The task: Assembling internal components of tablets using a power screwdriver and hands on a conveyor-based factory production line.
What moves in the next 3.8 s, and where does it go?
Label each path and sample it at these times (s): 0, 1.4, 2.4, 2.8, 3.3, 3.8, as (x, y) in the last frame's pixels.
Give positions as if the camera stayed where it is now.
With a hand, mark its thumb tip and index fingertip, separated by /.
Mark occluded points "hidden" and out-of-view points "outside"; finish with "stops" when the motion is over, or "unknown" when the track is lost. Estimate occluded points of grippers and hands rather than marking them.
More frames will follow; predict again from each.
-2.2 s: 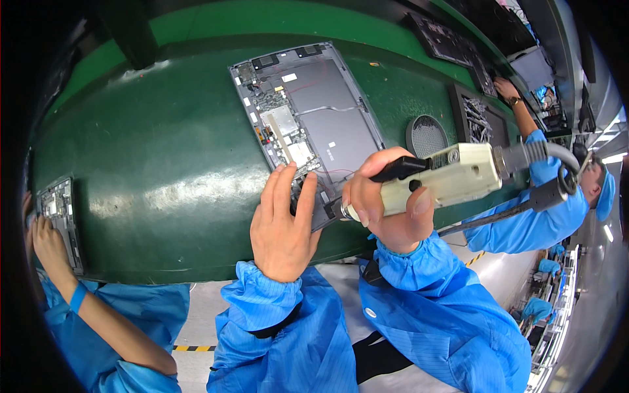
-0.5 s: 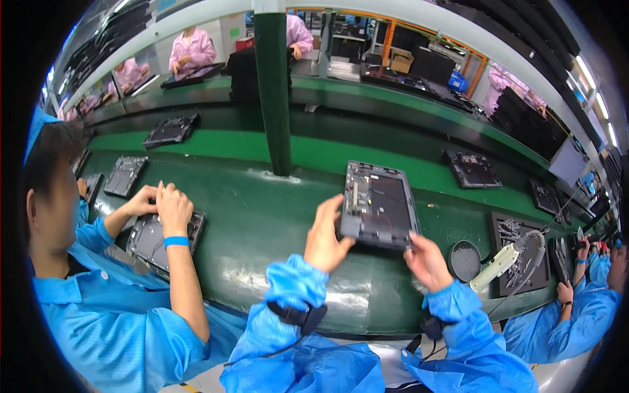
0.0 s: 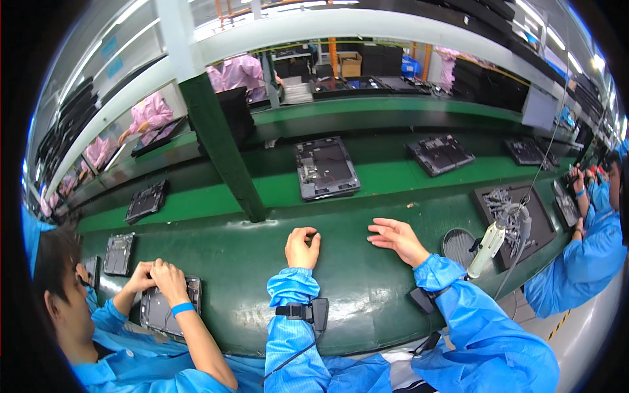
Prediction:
open gray tablet chassis: (441, 154) (441, 154) (410, 181) (386, 236) (379, 243) (380, 239)
small black wired speaker: hidden hidden (381, 187) (381, 187) (384, 266) (384, 280)
left hand: (317, 235)/(313, 230) (389, 182)/(379, 193) (378, 202)/(365, 208) (401, 282)/(404, 286) (342, 259)/(333, 253) (348, 266)/(338, 250)
right hand: (380, 227)/(376, 219) (393, 229)/(390, 231) (408, 225)/(415, 218) (399, 237)/(402, 220) (390, 262)/(392, 255) (389, 266)/(390, 265)

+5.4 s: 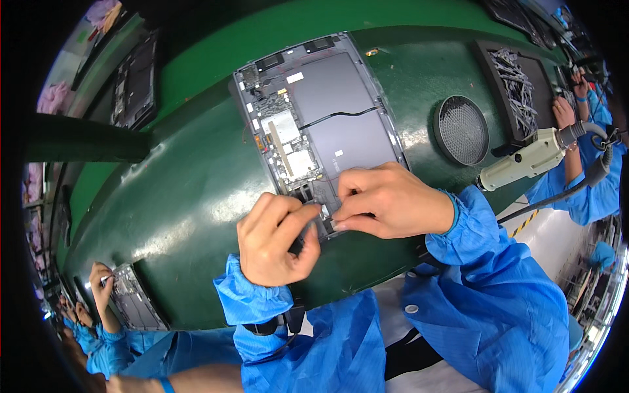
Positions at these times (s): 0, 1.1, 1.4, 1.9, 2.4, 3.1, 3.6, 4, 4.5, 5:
cream power screwdriver: (526, 159) (538, 123) (531, 101) (523, 99) (542, 119) (454, 189) (454, 170) (533, 97) (521, 101) (515, 95)
small black wired speaker: (325, 218) (343, 213) stops
left hand: (307, 226)/(312, 207) (330, 224)/(329, 209) (324, 218)/(330, 208) (325, 224)/(332, 211) (345, 224)/(346, 209) (343, 229)/(340, 210) (352, 235)/(346, 226) (88, 335)/(87, 338) (229, 167)/(230, 158) (249, 165)/(232, 146)
right hand: (347, 223)/(346, 214) (552, 114)/(497, 86) (541, 90)/(494, 70) (535, 93)/(491, 73) (579, 137)/(519, 73) (537, 228)/(386, 162) (507, 201)/(364, 133) (566, 111)/(495, 46) (532, 94)/(484, 74) (526, 86)/(482, 75)

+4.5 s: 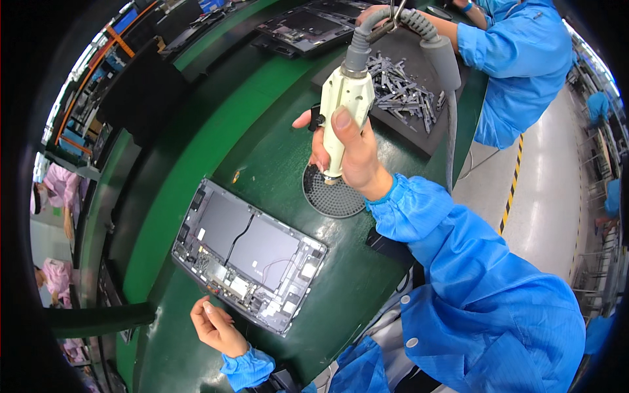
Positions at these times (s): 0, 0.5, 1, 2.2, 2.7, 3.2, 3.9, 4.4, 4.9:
cream power screwdriver: (343, 118) (335, 118) (321, 173) (239, 346) (386, 164) (381, 156) stops
open gray tablet chassis: (250, 255) (250, 257) (243, 259) (229, 281) (239, 274) (230, 284) (144, 209) (130, 214) (130, 214)
left hand: (205, 304)/(204, 297) (218, 296)/(203, 288) (229, 286)/(212, 276) (228, 284)/(210, 275) (226, 280)/(210, 272) (231, 283)/(211, 273) (180, 285)/(184, 280) (206, 271)/(205, 269) (188, 210)/(175, 218)
right hand: (334, 109)/(302, 129) (332, 104)/(307, 127) (400, 110)/(277, 142) (261, 370)/(242, 316) (405, 143)/(362, 133) (326, 252)/(318, 207) (186, 171)/(188, 168) (253, 254)/(244, 242) (252, 274)/(246, 267)

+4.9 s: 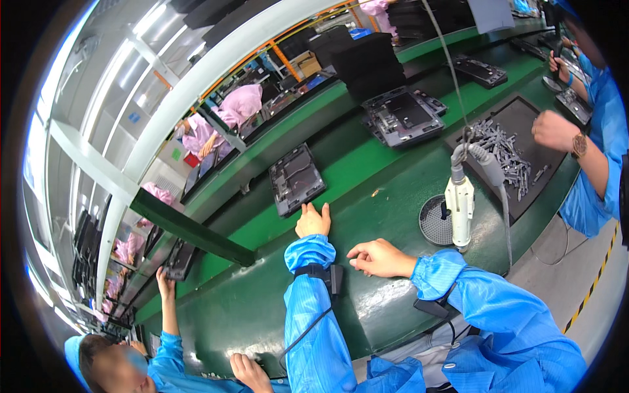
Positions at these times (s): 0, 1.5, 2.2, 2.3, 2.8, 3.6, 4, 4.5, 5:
open gray tablet chassis: (403, 115) (403, 115) (351, 165) (347, 200) (352, 254) stops
small black wired speaker: hidden hidden (354, 179) (354, 179) (381, 272) (380, 278) (375, 292) (366, 294) (376, 296)
left hand: (325, 205)/(311, 206) (360, 158)/(359, 166) (331, 204)/(342, 202) (333, 248)/(343, 244) (329, 279)/(322, 295) (373, 286)/(364, 276) (373, 292)/(364, 279) (354, 281)/(353, 264) (356, 284)/(358, 275)
right hand: (353, 262)/(351, 258) (364, 227)/(366, 237) (399, 208)/(396, 223) (397, 204)/(398, 214) (379, 275)/(376, 264) (376, 265)/(376, 263) (373, 279)/(375, 279) (372, 267)/(371, 258) (386, 293)/(384, 289)

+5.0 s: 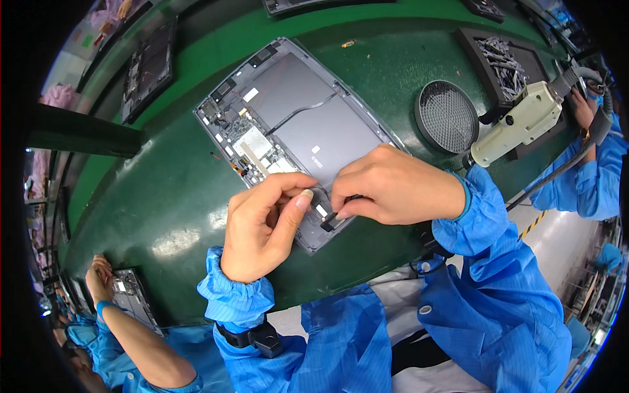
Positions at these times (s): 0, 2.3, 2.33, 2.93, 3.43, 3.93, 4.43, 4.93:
cream power screwdriver: (518, 123) (509, 68) (509, 69) (499, 67) (511, 102) (414, 153) (410, 213) (521, 83)
open gray tablet chassis: (298, 140) (294, 134) (295, 132) (301, 134) (298, 124) (287, 127) (288, 127) (298, 132)
left hand: (303, 197)/(306, 181) (329, 213)/(328, 195) (327, 216)/(327, 197) (322, 225)/(322, 206) (337, 222)/(333, 203) (339, 222)/(336, 205) (334, 227)/(330, 208) (316, 203)/(319, 174)
right hand: (349, 214)/(347, 207) (491, 38)/(464, 46) (488, 42)/(461, 49) (473, 47)/(457, 55) (530, 90)/(452, 68) (418, 167)/(338, 143) (341, 280)/(326, 200) (514, 62)/(474, 54)

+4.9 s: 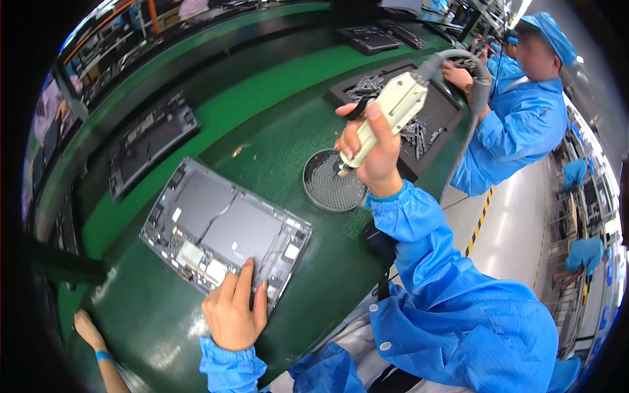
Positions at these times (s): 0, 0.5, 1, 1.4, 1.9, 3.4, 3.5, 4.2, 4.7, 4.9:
cream power screwdriver: (386, 116) (372, 121) (375, 115) (362, 169) (285, 265) (395, 177) stops
open gray tablet chassis: (226, 236) (227, 238) (225, 237) (211, 259) (196, 273) (205, 249) (201, 236) (186, 93) stops
open gray tablet chassis: (152, 142) (152, 142) (152, 142) (152, 142) (152, 142) (152, 142) (152, 142) (152, 142) (127, 160) (112, 170)
left hand: (259, 289)/(252, 266) (260, 293)/(252, 275) (245, 284)/(243, 275) (240, 278)/(234, 279) (243, 275)/(237, 274) (166, 248)/(161, 237) (163, 248)/(159, 236) (115, 193)/(100, 196) (106, 326)/(111, 333) (81, 186)/(84, 191)
right hand: (372, 103)/(339, 113) (351, 109)/(330, 117) (359, 102)/(331, 111) (378, 157)/(295, 178) (292, 297)/(235, 280) (281, 230)/(276, 236) (278, 213)/(273, 220) (247, 99)/(254, 99) (221, 142)/(234, 118) (204, 151)/(213, 126)

